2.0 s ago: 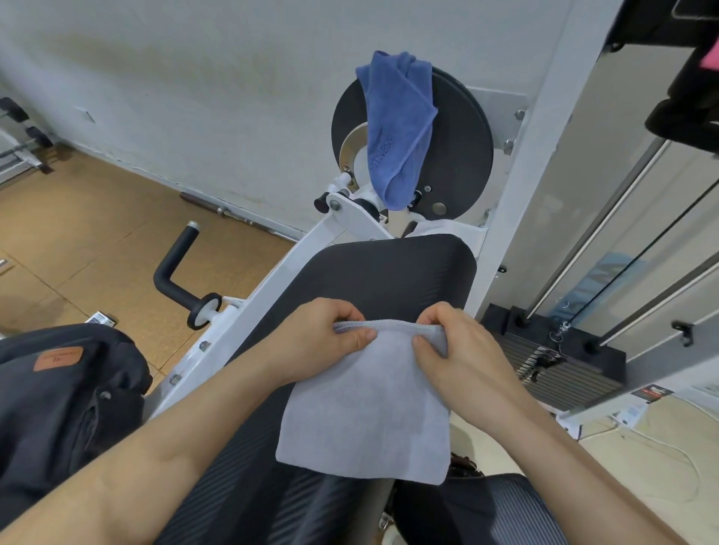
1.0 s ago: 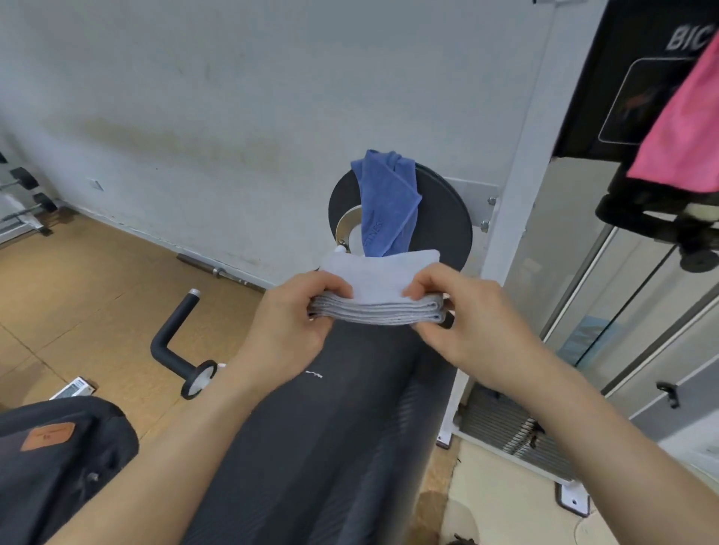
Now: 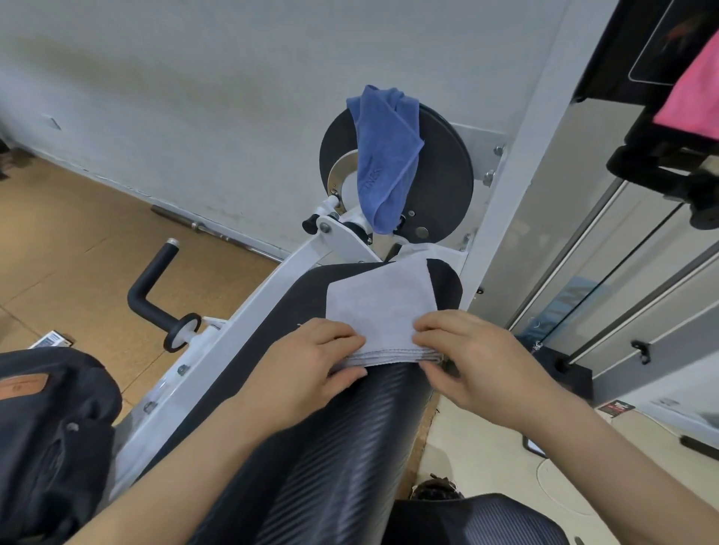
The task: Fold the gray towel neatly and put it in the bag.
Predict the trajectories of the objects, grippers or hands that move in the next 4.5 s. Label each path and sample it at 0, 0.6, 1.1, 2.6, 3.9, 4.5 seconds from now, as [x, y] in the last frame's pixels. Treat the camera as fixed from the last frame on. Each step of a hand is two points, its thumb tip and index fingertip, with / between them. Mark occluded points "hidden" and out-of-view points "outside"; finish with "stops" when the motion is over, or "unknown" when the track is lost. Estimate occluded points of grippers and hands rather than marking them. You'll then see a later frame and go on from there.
gray towel: [382, 312] [383, 302] [385, 346] [396, 327] outside hidden
left hand: [360, 367]/[362, 343] [367, 362]/[385, 310] [365, 390]/[398, 370] [370, 364]/[380, 318] outside unknown
right hand: [428, 368]/[415, 343] [424, 347]/[406, 323] [419, 400]/[390, 367] [412, 307]/[412, 290] outside unknown

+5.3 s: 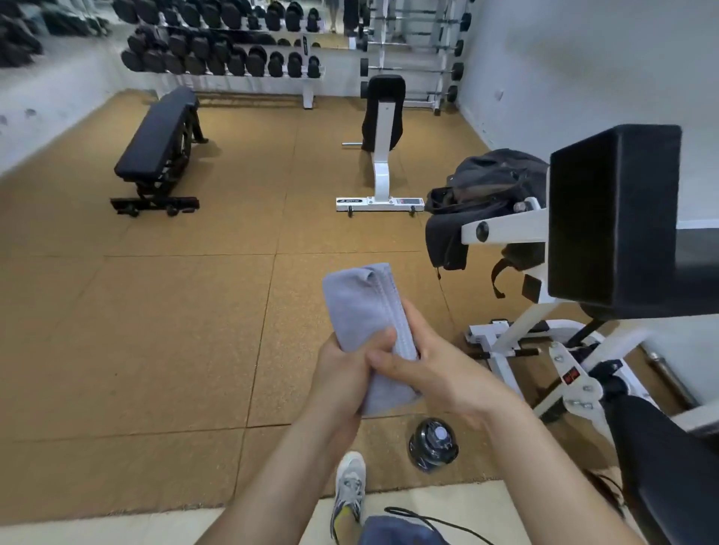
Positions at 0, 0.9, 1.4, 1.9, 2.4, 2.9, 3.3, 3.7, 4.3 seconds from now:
gray towel: [370, 331] [419, 164] [470, 153] [512, 165] [538, 154] [530, 121] [521, 120] hidden hidden
dark gray backpack: [489, 202] [489, 202] [489, 202] [488, 194] [493, 185] [506, 151] [504, 150] [502, 166] [486, 191]
left hand: [399, 333]/[394, 322] [440, 128]/[435, 142] [482, 141]/[477, 153] [534, 126]/[536, 131] [535, 115]/[530, 119] [568, 81]/[554, 92] [568, 85]/[560, 96] [559, 89]/[564, 106] [511, 148]/[491, 155]
right hand: [366, 352]/[374, 291] [419, 143]/[422, 156] [481, 145]/[478, 155] [507, 169]/[512, 170] [523, 160]/[534, 157] [532, 125]/[526, 125] [526, 123]/[530, 120] [578, 138]/[580, 136] [562, 171]/[562, 188]

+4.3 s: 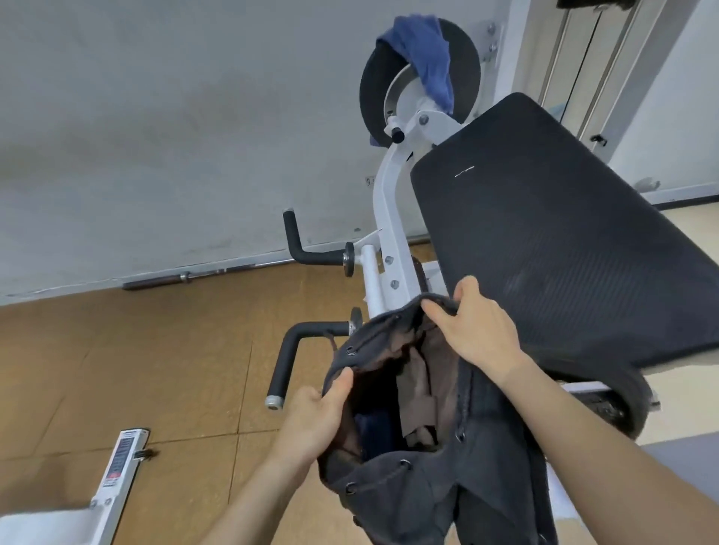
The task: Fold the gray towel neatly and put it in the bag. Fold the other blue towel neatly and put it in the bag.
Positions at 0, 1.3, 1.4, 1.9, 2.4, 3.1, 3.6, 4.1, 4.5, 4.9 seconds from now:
dark gray backpack: [433, 433] [410, 447] [420, 449] [406, 458] [395, 458] stops
blue towel: [425, 54] [425, 54] [425, 54] [425, 54] [425, 54] [425, 54] [417, 42] [387, 55] [361, 118] [365, 215]
left hand: [353, 363]/[354, 407] [319, 366]/[342, 336] [324, 385]/[354, 373] [306, 355]/[327, 358] [189, 249]/[196, 255] [279, 104]/[294, 101] [372, 33]/[384, 18] outside/[376, 3] [340, 73]/[350, 89] [357, 155]/[359, 163]
right hand: [426, 293]/[455, 303] [355, 474]/[386, 492] [366, 467]/[388, 478] [348, 419]/[354, 422] [192, 257]/[190, 259] [328, 107]/[355, 95] [385, 53]/[408, 28] [374, 15]/[377, 23] [377, 57]/[376, 55] [373, 233]/[358, 235]

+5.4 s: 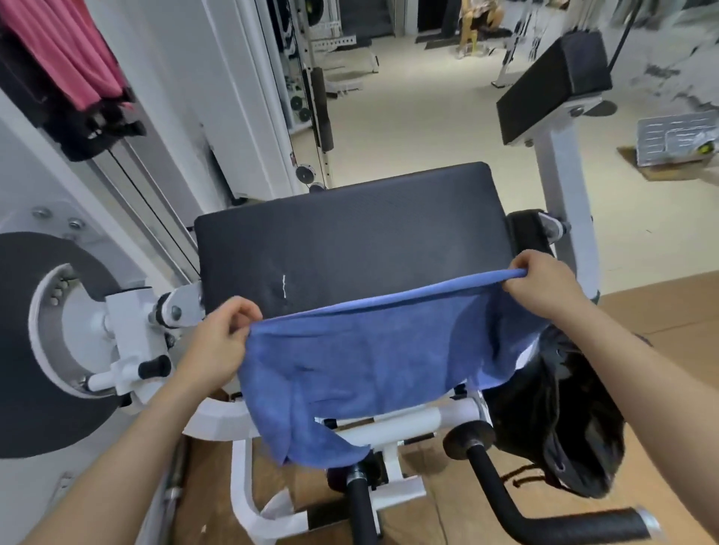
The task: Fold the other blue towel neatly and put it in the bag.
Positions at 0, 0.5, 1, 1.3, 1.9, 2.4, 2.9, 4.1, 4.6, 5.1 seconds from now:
blue towel: [382, 354] [377, 282] [387, 262] [388, 259] [405, 247] [421, 249] [406, 242] [331, 251] [323, 257] [317, 264]
left hand: [241, 328]/[260, 323] [242, 256]/[268, 233] [309, 218]/[321, 205] [430, 168]/[431, 162] [456, 168]/[460, 164] [475, 163]/[482, 162] [386, 247]/[395, 242] [213, 253]/[213, 273] [228, 314]/[222, 292] [223, 332]/[208, 326]
right hand: [513, 278]/[510, 277] [471, 186]/[470, 185] [473, 176]/[477, 149] [482, 244]/[491, 216] [506, 264]/[513, 269] [515, 278]/[520, 281] [461, 253]/[457, 245] [249, 244]/[248, 244] [225, 203]/[233, 207] [223, 209]/[218, 213]

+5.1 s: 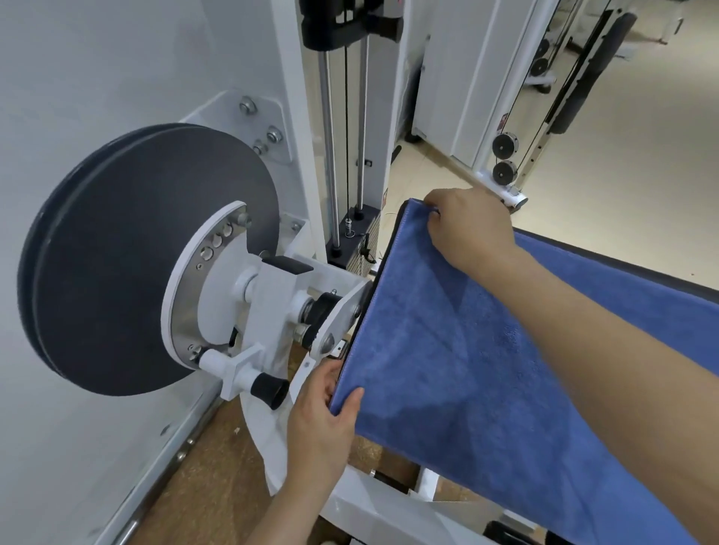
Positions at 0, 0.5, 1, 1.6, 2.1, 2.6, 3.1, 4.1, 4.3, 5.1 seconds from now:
blue towel: [550, 393] [545, 411] [612, 430] outside outside outside outside [609, 424] [618, 426] [639, 442]
left hand: [360, 381]/[347, 364] [356, 390]/[353, 386] [389, 441]/[413, 391] [522, 480]/[542, 433] outside/[717, 510] outside [679, 308]/[665, 299] outside outside outside
right hand: [449, 209]/[436, 206] [408, 210]/[430, 217] [482, 218]/[482, 195] [524, 356]/[533, 297] outside outside outside outside [713, 431]/[709, 410] outside

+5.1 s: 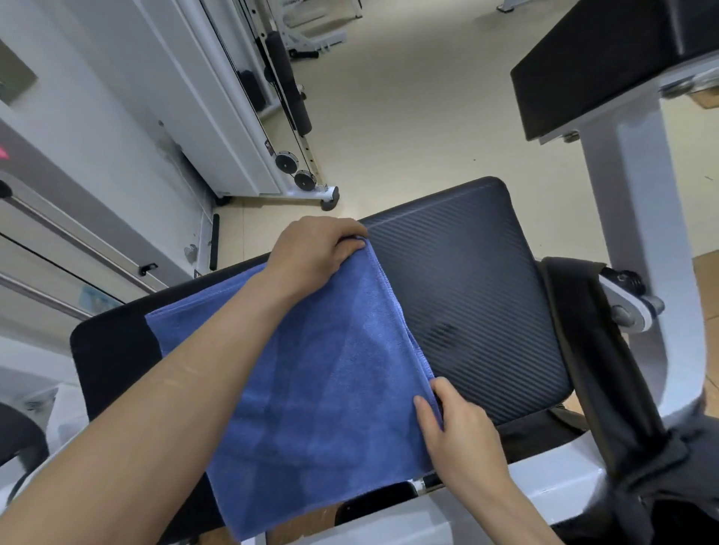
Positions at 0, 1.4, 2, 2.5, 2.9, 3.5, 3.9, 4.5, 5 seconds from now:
blue towel: [309, 388] [253, 354] [269, 466] [299, 381] [291, 364] [278, 366] stops
left hand: [358, 238]/[366, 237] outside outside [139, 316]/[132, 302] [126, 305]/[116, 294] [198, 514]/[194, 520] [193, 520]/[185, 528] [207, 524]/[207, 501] [203, 531]/[208, 499]
right hand: [416, 392]/[434, 411] [334, 273]/[322, 272] [326, 268]/[315, 250] [350, 243]/[342, 244] [329, 228]/[330, 202] [398, 415]/[412, 417] [402, 428]/[421, 445] [407, 431]/[413, 439] [369, 475]/[353, 439]

